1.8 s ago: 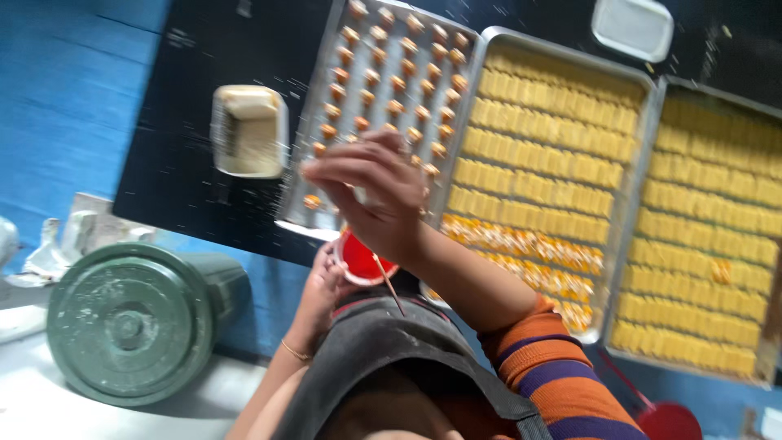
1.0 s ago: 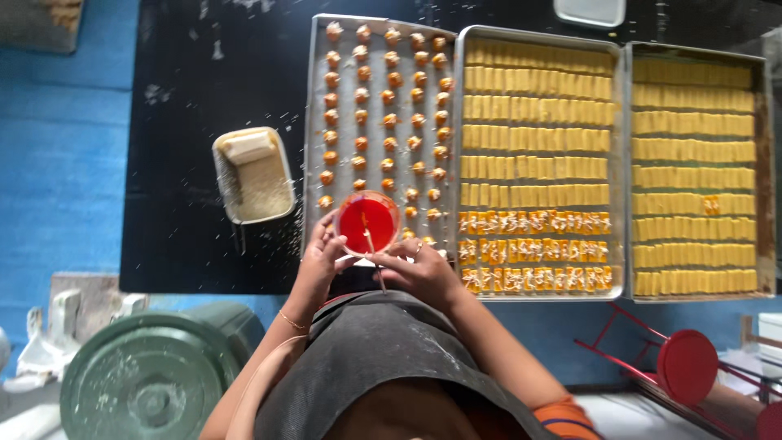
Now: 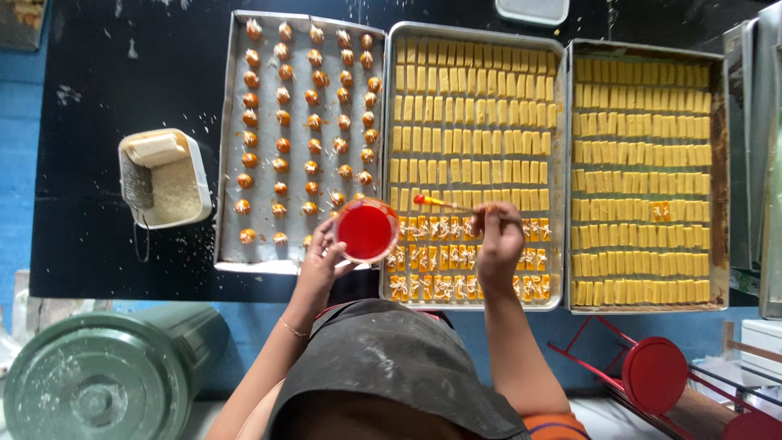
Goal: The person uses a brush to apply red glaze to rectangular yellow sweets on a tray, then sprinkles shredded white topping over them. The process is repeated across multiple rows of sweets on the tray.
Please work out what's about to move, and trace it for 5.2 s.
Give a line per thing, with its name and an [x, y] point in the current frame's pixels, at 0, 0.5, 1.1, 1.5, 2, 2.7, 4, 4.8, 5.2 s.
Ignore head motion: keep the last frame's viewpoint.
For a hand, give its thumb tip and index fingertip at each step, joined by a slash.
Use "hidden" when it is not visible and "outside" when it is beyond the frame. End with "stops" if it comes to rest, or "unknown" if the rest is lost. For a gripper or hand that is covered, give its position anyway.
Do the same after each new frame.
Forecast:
small plastic cup of red glaze: [365, 231] [334, 251] [335, 252] [334, 252] [338, 252] [341, 253] [350, 251] [359, 251] [360, 251]
thin glazing brush: [466, 209] [421, 202] [420, 192] [419, 213] [430, 201] [429, 205] [442, 209] [451, 206] [450, 203]
left hand: [345, 243]/[337, 218] [313, 270]/[303, 250] [316, 271]/[304, 249] [315, 271]/[303, 250] [319, 271]/[307, 248] [322, 271]/[310, 249] [329, 268]/[318, 244] [339, 266]/[328, 243] [340, 267]/[329, 244]
right hand: [492, 207]/[479, 211] [423, 206]/[419, 206] [424, 193]/[421, 198] [421, 214]/[421, 218] [426, 205]/[424, 211] [424, 207]/[426, 213] [441, 209]/[439, 214] [455, 203]/[450, 209] [447, 204]/[445, 207]

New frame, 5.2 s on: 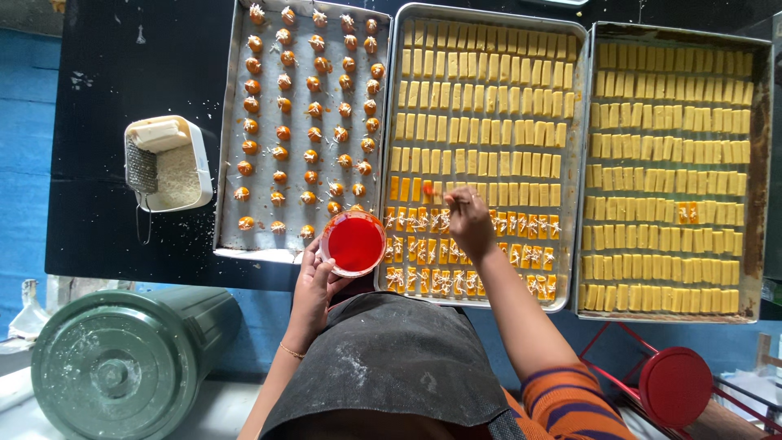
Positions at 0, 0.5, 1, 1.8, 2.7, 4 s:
small plastic cup of red glaze: [354, 243] [374, 241] [377, 243] [363, 243] stops
thin glazing brush: [452, 197] [417, 236] [442, 218] [455, 203] [464, 194] [465, 190]
left hand: [333, 259]/[324, 235] [353, 253]/[345, 227] [354, 255]/[347, 230] [339, 256]/[333, 233] stops
right hand: [448, 198]/[446, 202] [402, 247]/[400, 246] [464, 211]/[457, 214] [460, 196]/[453, 204] [466, 191]/[460, 199] [461, 189]/[459, 194]

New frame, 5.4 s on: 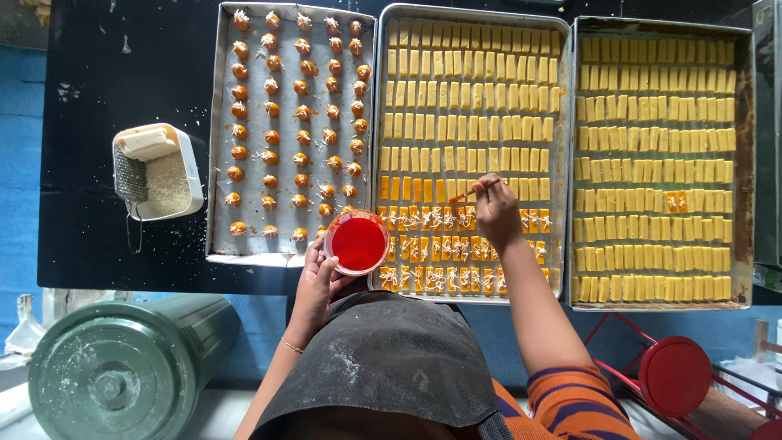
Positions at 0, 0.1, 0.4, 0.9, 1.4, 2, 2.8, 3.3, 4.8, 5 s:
small plastic cup of red glaze: [358, 242] [358, 242] [356, 242] [359, 243] [377, 241] [394, 235] [367, 239] [366, 239] [371, 241] [378, 242]
thin glazing brush: [478, 189] [478, 182] [479, 195] [478, 178] [483, 222] [455, 216] [483, 202] [480, 189] [490, 208] [447, 231]
left hand: [335, 256]/[327, 234] [335, 256]/[327, 233] [333, 257]/[327, 234] [336, 256]/[329, 233] [355, 250]/[348, 224] [370, 244]/[367, 217] [343, 250]/[337, 226] [343, 252]/[337, 228] [349, 253]/[342, 229] [356, 252]/[350, 227]
right hand: [478, 187]/[474, 192] [475, 180]/[473, 184] [475, 195]/[472, 199] [475, 179]/[472, 182] [483, 222]/[472, 228] [476, 207]/[466, 213] [483, 196]/[477, 203] [475, 189]/[472, 194] [494, 207]/[487, 213] [451, 240]/[445, 244]

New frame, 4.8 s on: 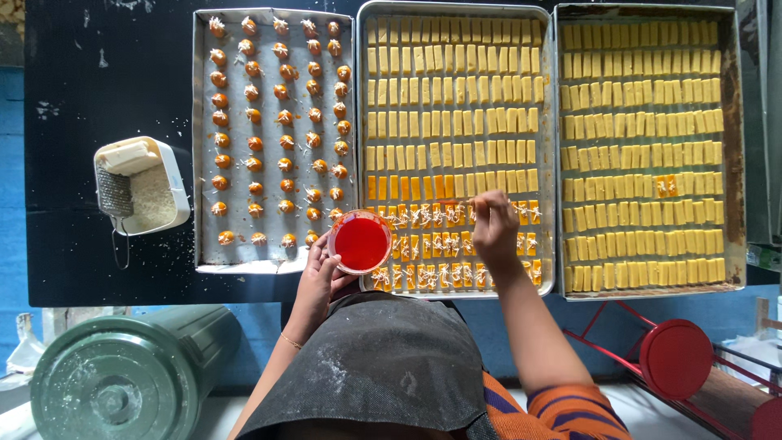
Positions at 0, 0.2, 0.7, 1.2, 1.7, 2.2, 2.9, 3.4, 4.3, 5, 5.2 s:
small plastic cup of red glaze: [360, 242] [368, 243] [369, 245] [363, 244] [364, 243] [363, 244] [363, 243] [363, 245] [393, 245] [413, 239] [403, 237]
thin glazing brush: [478, 203] [435, 229] [425, 222] [495, 187] [486, 185] [492, 194] [501, 194] [496, 178] [451, 248] [519, 190] [510, 185]
left hand: [339, 256]/[331, 231] [346, 255]/[339, 230] [346, 258]/[341, 232] [340, 257]/[335, 232] [341, 255]/[335, 232] [341, 256]/[334, 233] [340, 256]/[334, 231] [341, 257]/[335, 231] [367, 251]/[368, 224] [393, 255]/[384, 230] [385, 255]/[371, 231]
right hand: [481, 202]/[475, 209] [439, 238]/[433, 241] [446, 212]/[437, 217] [506, 184]/[494, 190] [488, 181]/[483, 186] [494, 190]/[488, 197] [500, 191]/[496, 196] [496, 178]/[491, 183] [478, 250]/[464, 251] [528, 187]/[516, 192] [504, 187]/[501, 189]

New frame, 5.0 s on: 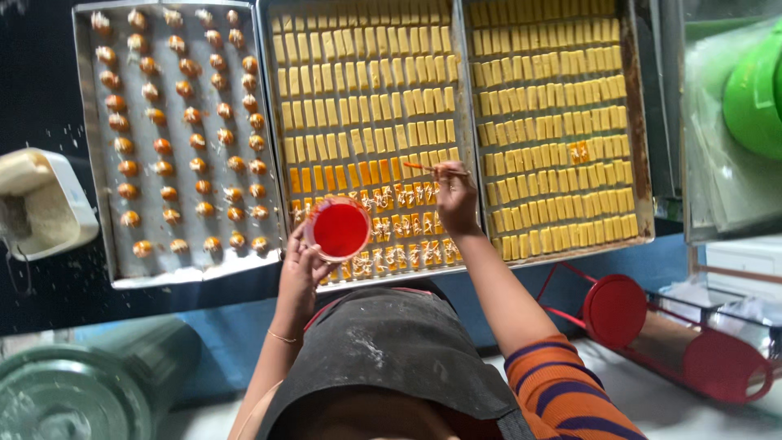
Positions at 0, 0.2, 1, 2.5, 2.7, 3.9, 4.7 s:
small plastic cup of red glaze: [338, 229] [327, 228] [323, 226] [340, 229] [356, 226] stops
thin glazing brush: [436, 170] [431, 166] [430, 172] [447, 188] [408, 210] [452, 170] [459, 156]
left hand: [318, 247]/[309, 223] [308, 248]/[295, 225] [305, 243]/[293, 223] [321, 245]/[310, 223] [336, 243]/[325, 219] stops
right hand: [443, 166]/[435, 172] [425, 169]/[424, 170] [426, 171]/[426, 176] [455, 186]/[447, 194] [405, 212]/[402, 216] [456, 167]/[451, 174] [460, 151]/[458, 158]

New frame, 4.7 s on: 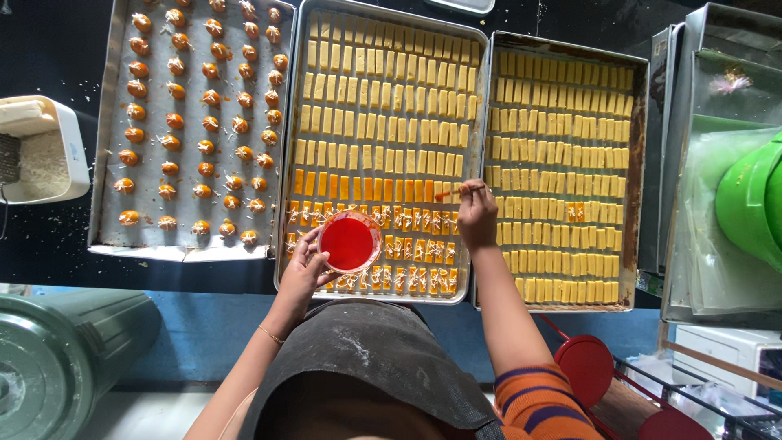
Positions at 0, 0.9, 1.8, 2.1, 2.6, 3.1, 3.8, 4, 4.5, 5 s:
thin glazing brush: [462, 191] [464, 187] [421, 229] [435, 218] [471, 198] [473, 184] [483, 181] [479, 199] [483, 183] [458, 224]
right hand: [465, 186]/[461, 192] [462, 188]/[458, 193] [441, 224]/[427, 230] [463, 216]/[451, 220] [479, 196]/[469, 201] [473, 184]/[468, 187] [487, 179]/[481, 184] [482, 199]/[477, 205] [488, 182]/[482, 186] [472, 244]/[464, 248]

